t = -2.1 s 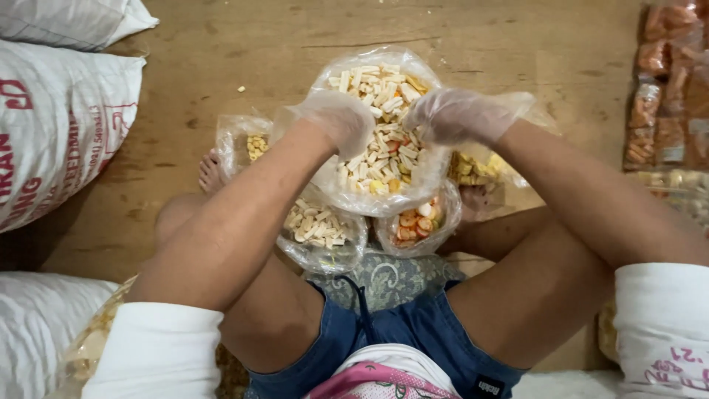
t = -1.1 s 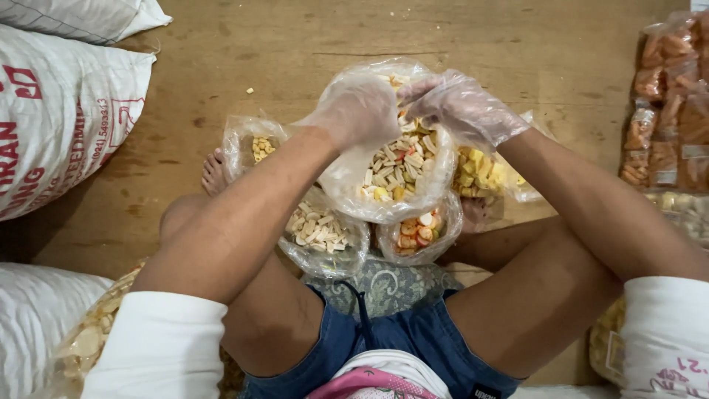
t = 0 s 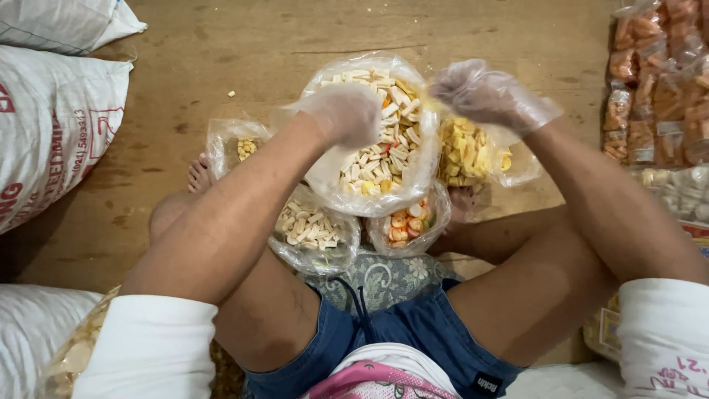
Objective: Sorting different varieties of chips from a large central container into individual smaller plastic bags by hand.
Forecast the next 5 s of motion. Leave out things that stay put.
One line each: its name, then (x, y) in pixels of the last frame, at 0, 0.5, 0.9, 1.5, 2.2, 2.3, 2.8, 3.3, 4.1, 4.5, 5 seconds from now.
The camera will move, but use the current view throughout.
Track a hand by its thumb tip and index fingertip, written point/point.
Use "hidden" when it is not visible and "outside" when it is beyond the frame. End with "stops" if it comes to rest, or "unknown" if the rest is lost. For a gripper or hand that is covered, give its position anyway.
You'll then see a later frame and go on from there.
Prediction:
left hand: (360, 126)/(351, 134) (335, 134)/(331, 130) (328, 141)/(326, 141) (323, 149)/(319, 143) (336, 143)/(323, 145) (333, 143)/(323, 149) (290, 219)/(292, 191) (310, 208)/(301, 179) (336, 172)/(324, 151) (330, 151)/(328, 149) (334, 153)/(323, 145)
right hand: (445, 88)/(456, 99) (532, 138)/(549, 119) (486, 115)/(479, 104) (402, 147)/(405, 149) (337, 146)/(337, 140) (341, 141)/(343, 138) (396, 158)/(405, 151) (397, 162)/(406, 161) (397, 169)/(408, 164) (401, 200)/(403, 193) (401, 156)/(400, 164)

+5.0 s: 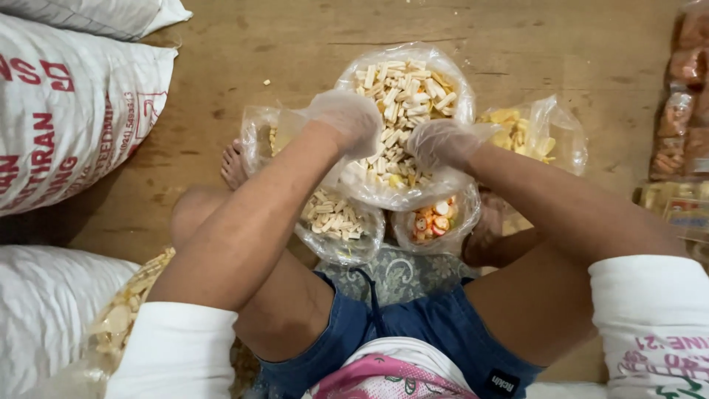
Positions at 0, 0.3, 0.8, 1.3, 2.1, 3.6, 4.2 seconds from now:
left hand: (367, 140)/(357, 131) (356, 141)/(350, 135) (366, 145)/(353, 127) (355, 163)/(356, 165) (376, 162)/(367, 169) (418, 180)/(412, 167) (414, 177)/(418, 156)
right hand: (433, 147)/(432, 156) (425, 145)/(437, 154) (425, 151)/(428, 157) (453, 193)/(458, 192) (439, 168)/(431, 167) (490, 224)/(489, 221) (467, 182)/(469, 181)

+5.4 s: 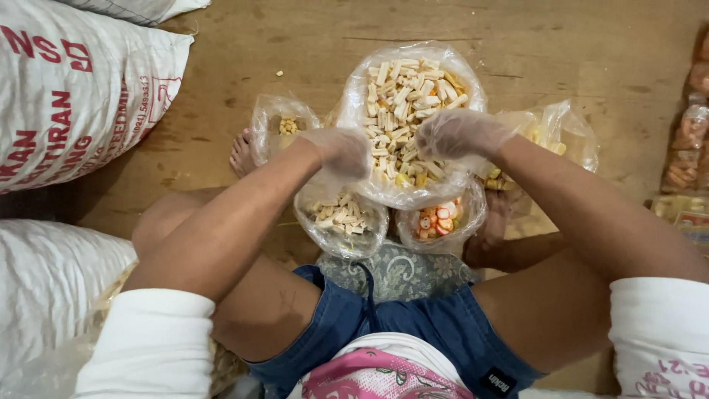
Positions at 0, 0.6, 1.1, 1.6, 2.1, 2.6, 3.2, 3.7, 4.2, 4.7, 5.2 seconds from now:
left hand: (357, 183)/(352, 168) (393, 184)/(395, 185) (397, 184)/(393, 187) (402, 181)/(401, 179) (435, 148)/(428, 153) (455, 128)/(437, 139) (416, 161)/(410, 164) (412, 161)/(405, 167) (409, 138)/(404, 143) (369, 155)/(369, 153) (357, 172)/(353, 173)
right hand: (426, 154)/(432, 155) (489, 117)/(495, 118) (588, 134)/(596, 130) (545, 126)/(541, 123) (499, 145)/(486, 122) (512, 128)/(508, 117) (578, 150)/(558, 132) (541, 142)/(527, 128) (472, 151)/(453, 146) (431, 174)/(415, 177) (419, 182)/(409, 178)

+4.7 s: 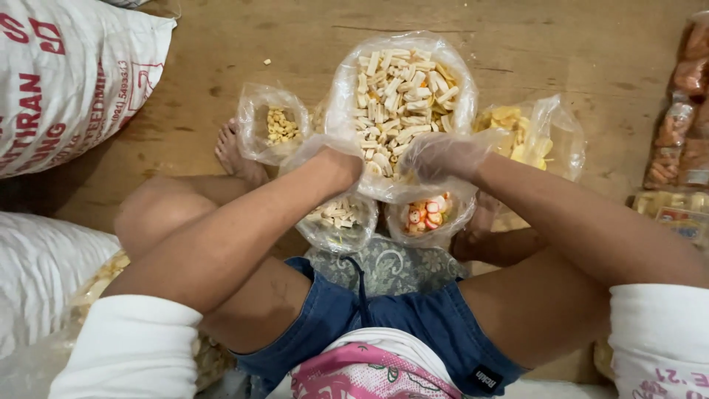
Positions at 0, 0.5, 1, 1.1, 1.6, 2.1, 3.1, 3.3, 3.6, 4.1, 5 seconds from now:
round yellow chip: hidden hidden (411, 167) (414, 153) (536, 103) hidden hidden hidden hidden hidden hidden
left hand: (366, 149)/(366, 148) (354, 167)/(350, 167) (357, 162)/(351, 163) (360, 153)/(356, 157) (384, 141)/(379, 140) (396, 129)/(392, 132) (472, 134)/(469, 132) (442, 104)/(434, 122) (418, 111)/(420, 109) (379, 114)/(374, 118) (343, 114)/(346, 106)
right hand: (429, 169)/(412, 172) (416, 177)/(405, 174) (424, 154)/(409, 164) (431, 140)/(411, 149) (561, 84)/(544, 91) (598, 132)/(578, 122) (515, 125)/(506, 121) (558, 124)/(554, 120) (591, 139)/(583, 129) (469, 129)/(457, 130) (456, 140)/(456, 140)

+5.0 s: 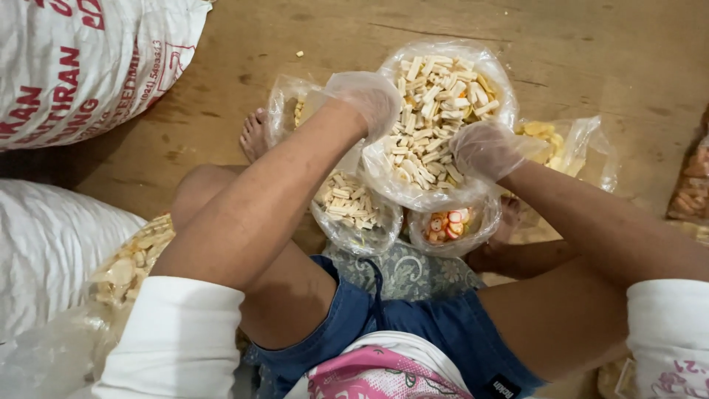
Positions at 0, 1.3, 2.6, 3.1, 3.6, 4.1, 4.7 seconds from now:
small yellow snack piece: hidden hidden (505, 48) (483, 30) hidden hidden hidden
left hand: (371, 114)/(374, 106) (441, 112)/(430, 112) (469, 68)/(483, 65) (466, 48)/(470, 55) (363, 46)/(373, 61) (329, 21)/(326, 30) (290, 28)/(291, 28)
right hand: (477, 148)/(478, 149) (465, 106)/(448, 93) (498, 59)/(502, 41) (473, 52)/(473, 24) (462, 73)/(454, 62) (366, 104)/(351, 98) (320, 90)/(302, 56)

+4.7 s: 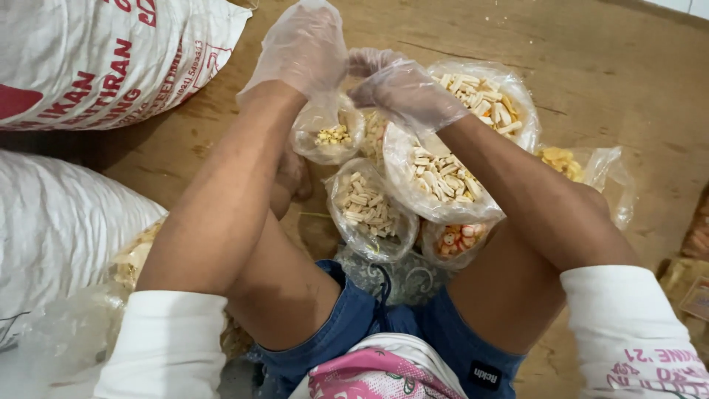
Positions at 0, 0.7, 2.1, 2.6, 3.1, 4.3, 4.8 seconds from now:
left hand: (327, 40)/(327, 39) (480, 49)/(459, 60) (349, 33)/(366, 52) (413, 113)/(428, 124) (428, 181)/(448, 150) (422, 150)/(422, 138) (417, 135)/(415, 134)
right hand: (352, 102)/(337, 67) (463, 79)/(463, 55) (641, 183)/(627, 164) (490, 143)/(485, 143) (470, 134)/(490, 155) (507, 104)/(459, 119) (478, 160)/(493, 172)

